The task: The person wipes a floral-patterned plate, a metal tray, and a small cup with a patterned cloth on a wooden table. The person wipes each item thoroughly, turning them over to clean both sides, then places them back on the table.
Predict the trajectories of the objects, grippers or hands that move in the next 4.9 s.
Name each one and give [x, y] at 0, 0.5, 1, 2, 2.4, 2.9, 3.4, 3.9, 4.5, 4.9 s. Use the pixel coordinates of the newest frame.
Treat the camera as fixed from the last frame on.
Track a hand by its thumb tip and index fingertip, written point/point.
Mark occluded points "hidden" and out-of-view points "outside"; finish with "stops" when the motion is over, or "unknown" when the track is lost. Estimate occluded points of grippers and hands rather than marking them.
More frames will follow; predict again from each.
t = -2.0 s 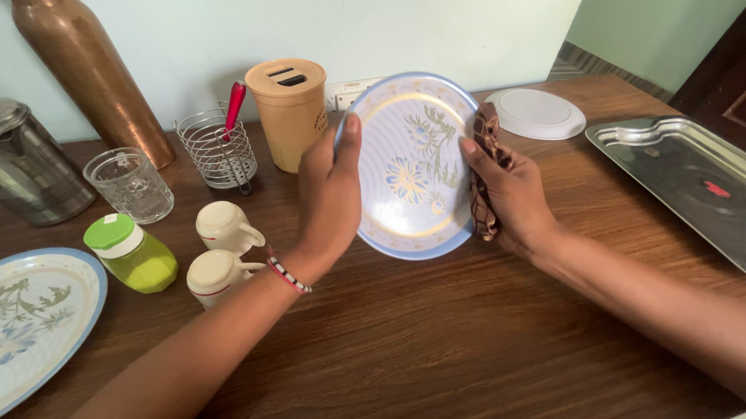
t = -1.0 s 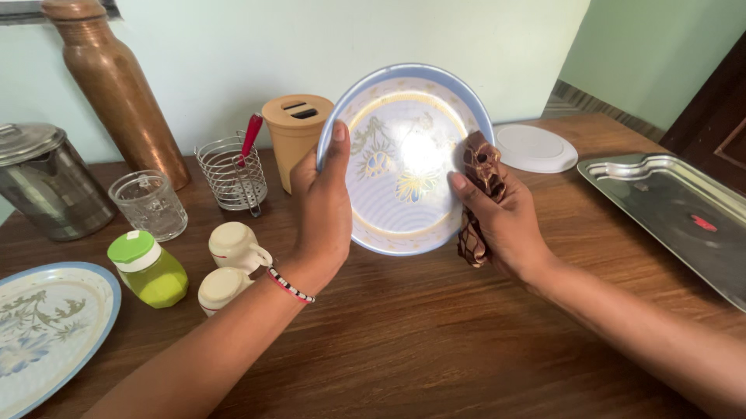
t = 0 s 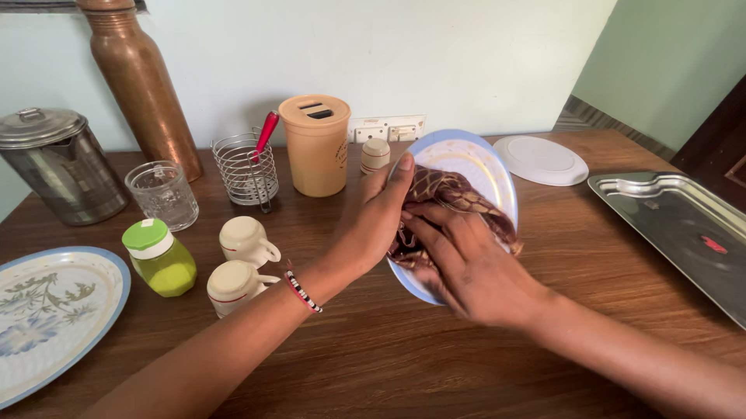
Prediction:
small blue-rimmed floral plate: [457, 209] [418, 175] [450, 224] [437, 202] [411, 183] [449, 186] [456, 216] [448, 213] [452, 233] [472, 183]
brown patterned cloth: [449, 200] [481, 178] [489, 137] [479, 145] [426, 219] [526, 176] [464, 157] [481, 175] [477, 158] [522, 215]
left hand: [407, 158]/[431, 173] [356, 139]/[378, 175] [414, 174]/[406, 226] [379, 153]/[371, 204] [342, 160]/[374, 165] [374, 148]/[374, 161] [406, 169]/[427, 193] [394, 165]/[426, 181] [446, 200]/[446, 201] [412, 168]/[433, 176]
right hand: [418, 271]/[414, 216] [474, 209]/[461, 186] [466, 201]/[462, 175] [478, 192]/[473, 168] [430, 282]/[413, 247] [518, 165]/[515, 151] [432, 254]/[426, 201] [480, 176]/[488, 159] [493, 172]/[482, 147] [558, 143]/[516, 146]

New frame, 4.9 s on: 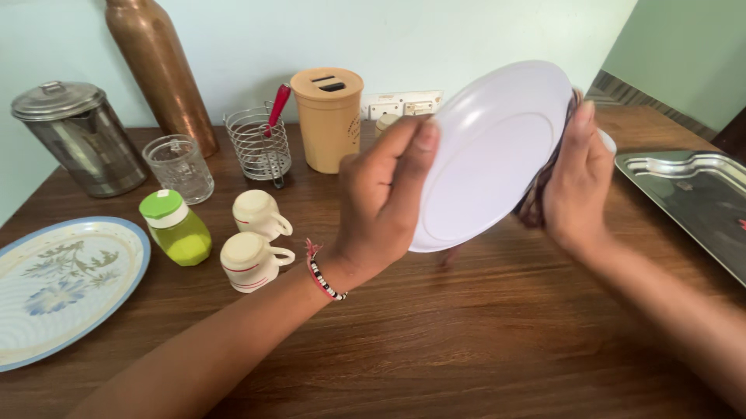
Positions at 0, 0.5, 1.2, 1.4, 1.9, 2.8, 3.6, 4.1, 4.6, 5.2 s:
small blue-rimmed floral plate: [490, 156] [483, 87] [451, 205] [415, 161] [462, 195] [446, 137] [469, 208] [446, 160] [473, 234] [459, 207]
brown patterned cloth: [542, 192] [554, 171] [470, 160] [471, 159] [513, 179] [500, 218] [547, 190] [515, 218] [542, 191] [463, 175]
left hand: [425, 137]/[447, 147] [349, 106]/[378, 99] [416, 155]/[443, 154] [369, 122]/[394, 123] [424, 151]/[451, 152] [380, 125]/[413, 109] [440, 173]/[448, 185] [382, 150]/[401, 162] [434, 176]/[418, 211] [408, 155]/[412, 190]
right hand: [586, 113]/[538, 117] [530, 147]/[536, 137] [457, 201]/[449, 148] [481, 189]/[464, 147] [567, 155]/[562, 154] [504, 164]/[473, 172] [532, 161]/[530, 147] [505, 180]/[495, 180] [511, 176]/[513, 159] [472, 223]/[470, 205]

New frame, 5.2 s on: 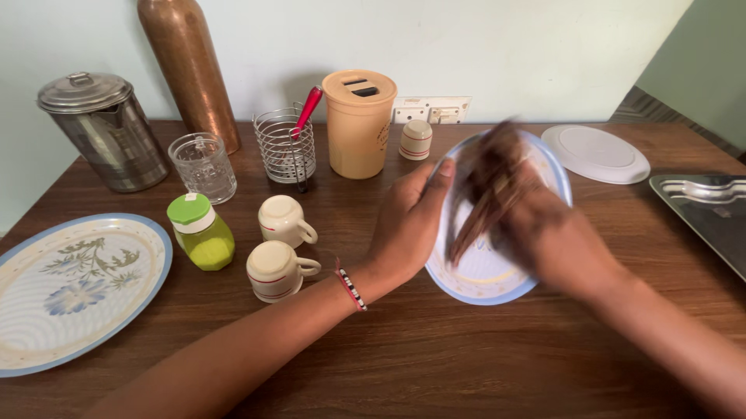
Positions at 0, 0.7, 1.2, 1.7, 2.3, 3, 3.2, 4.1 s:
small blue-rimmed floral plate: [497, 218] [546, 200] [515, 165] [552, 138] [614, 119] [588, 141] [594, 149] [594, 149]
brown patterned cloth: [490, 180] [467, 205] [500, 264] [539, 317] [539, 317] [539, 317] [539, 317] [527, 320]
left hand: [449, 161]/[448, 197] [464, 170]/[471, 168] [424, 125]/[447, 137] [458, 120]/[468, 121] [523, 157]/[507, 177] [536, 188]/[528, 172] [535, 187]/[527, 171] [436, 315]/[425, 289]
right hand: [503, 233]/[502, 214] [499, 251]/[489, 214] [551, 311]/[552, 301] [581, 211]/[607, 170] [647, 113]/[649, 115] [613, 151]/[649, 140] [604, 141]/[634, 132] [437, 256]/[430, 225]

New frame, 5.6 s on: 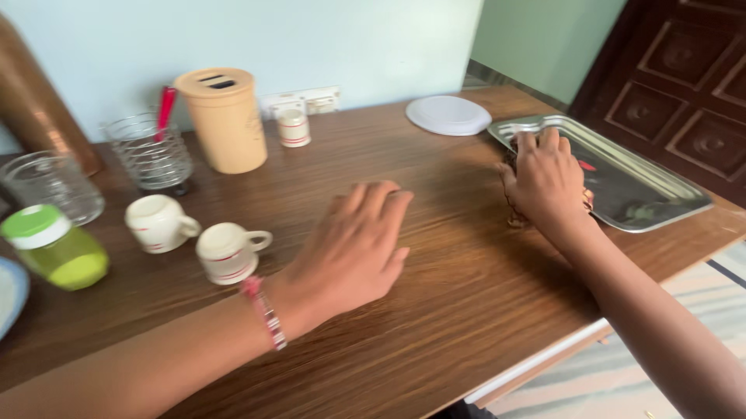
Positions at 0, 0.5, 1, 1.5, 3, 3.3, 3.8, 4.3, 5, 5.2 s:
brown patterned cloth: [530, 207] [549, 224] [494, 252] [539, 261] [372, 103] [363, 196] [357, 193] [436, 139] [331, 35] [427, 35]
rectangular steel tray: [600, 172] [597, 176] [445, 185] [387, 189] [366, 125] [365, 134] [364, 149] [308, 105] [345, 117] [342, 105]
cream cup with red stripes: [227, 253] [213, 238] stops
left hand: [403, 248]/[400, 191] [445, 235]/[433, 198] [246, 125]/[349, 157] [324, 209]/[339, 214] [310, 142]/[302, 177] [279, 128]/[304, 143] [274, 131]/[303, 174] [190, 80]/[239, 94] [293, 121]/[291, 181] [280, 96]/[251, 165]
right hand: [497, 170]/[523, 148] [551, 196]/[561, 202] [507, 234]/[489, 203] [520, 221]/[519, 214] [347, 126]/[310, 83] [351, 218]/[304, 214] [331, 228]/[302, 179] [418, 147]/[416, 148] [320, 53]/outside [396, 25]/[414, 1]

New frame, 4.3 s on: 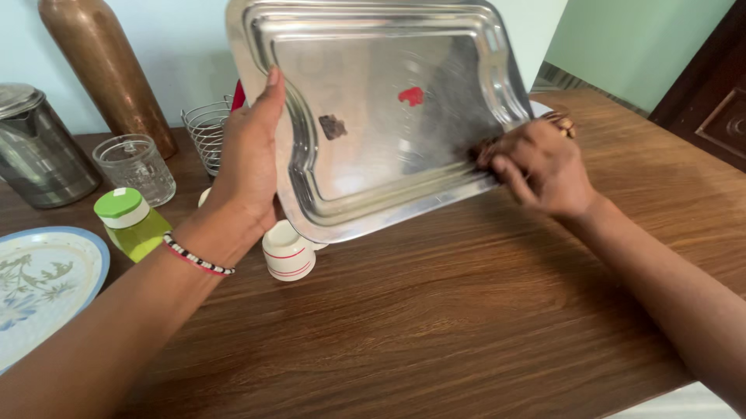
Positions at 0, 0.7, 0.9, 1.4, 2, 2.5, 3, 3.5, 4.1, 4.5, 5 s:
brown patterned cloth: [507, 149] [417, 30] [517, 34] [528, 125] [568, 121] [569, 68] [522, 130] [497, 209] [393, 150] [390, 163] [471, 329]
rectangular steel tray: [390, 111] [450, 139] [445, 123] [425, 139] [428, 109] [472, 195] [489, 248] [486, 258] [494, 248] [482, 250] [471, 230]
left hand: [271, 78]/[315, 93] [376, 129]/[364, 190] [364, 101]/[324, 170] [333, 110]/[324, 172] [310, 103]/[348, 108] [382, 120]/[406, 165] [410, 214]/[405, 235] [416, 220]/[423, 231] [421, 230]/[417, 242] [405, 201]/[408, 236] [385, 200]/[404, 236]
right hand: [492, 159]/[489, 159] [411, 55]/outside [487, 24]/outside [520, 105]/[531, 112] [574, 87]/[556, 104] [552, 53]/[547, 75] [524, 135]/[521, 133] [501, 244]/[483, 211] [395, 151]/[398, 134] [399, 177]/[393, 153] [489, 366]/[465, 345]

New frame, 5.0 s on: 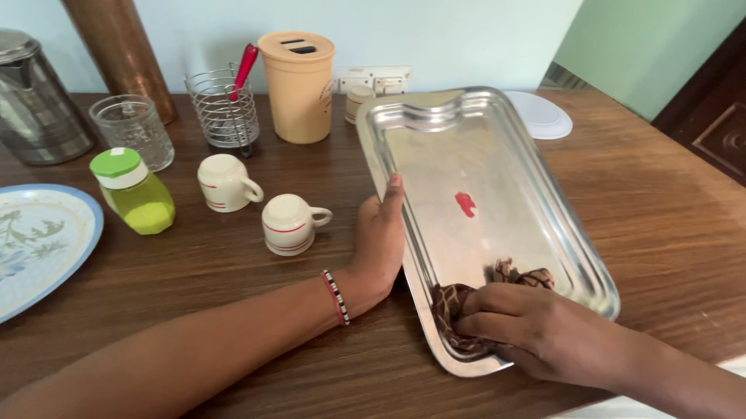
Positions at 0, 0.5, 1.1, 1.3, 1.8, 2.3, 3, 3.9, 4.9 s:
brown patterned cloth: [472, 312] [540, 250] [461, 113] [433, 125] [466, 112] [508, 162] [565, 291] [491, 305] [715, 120]
rectangular steel tray: [478, 215] [460, 212] [480, 220] [479, 223] [480, 222] [490, 239] [465, 217] [480, 218] [536, 203]
left hand: [394, 181]/[410, 218] [400, 186]/[414, 214] [409, 195]/[424, 212] [410, 196]/[416, 218] [409, 197]/[422, 215] [414, 196]/[414, 233] [394, 184]/[395, 216] [402, 166]/[407, 189] [434, 170]/[422, 219]
right hand: [489, 349]/[466, 328] [557, 262]/[546, 237] [479, 108]/[474, 99] [444, 140]/[431, 120] [479, 126]/[467, 116] [515, 177]/[510, 172] [591, 286]/[558, 283] [527, 365]/[493, 296] [742, 76]/[727, 81]

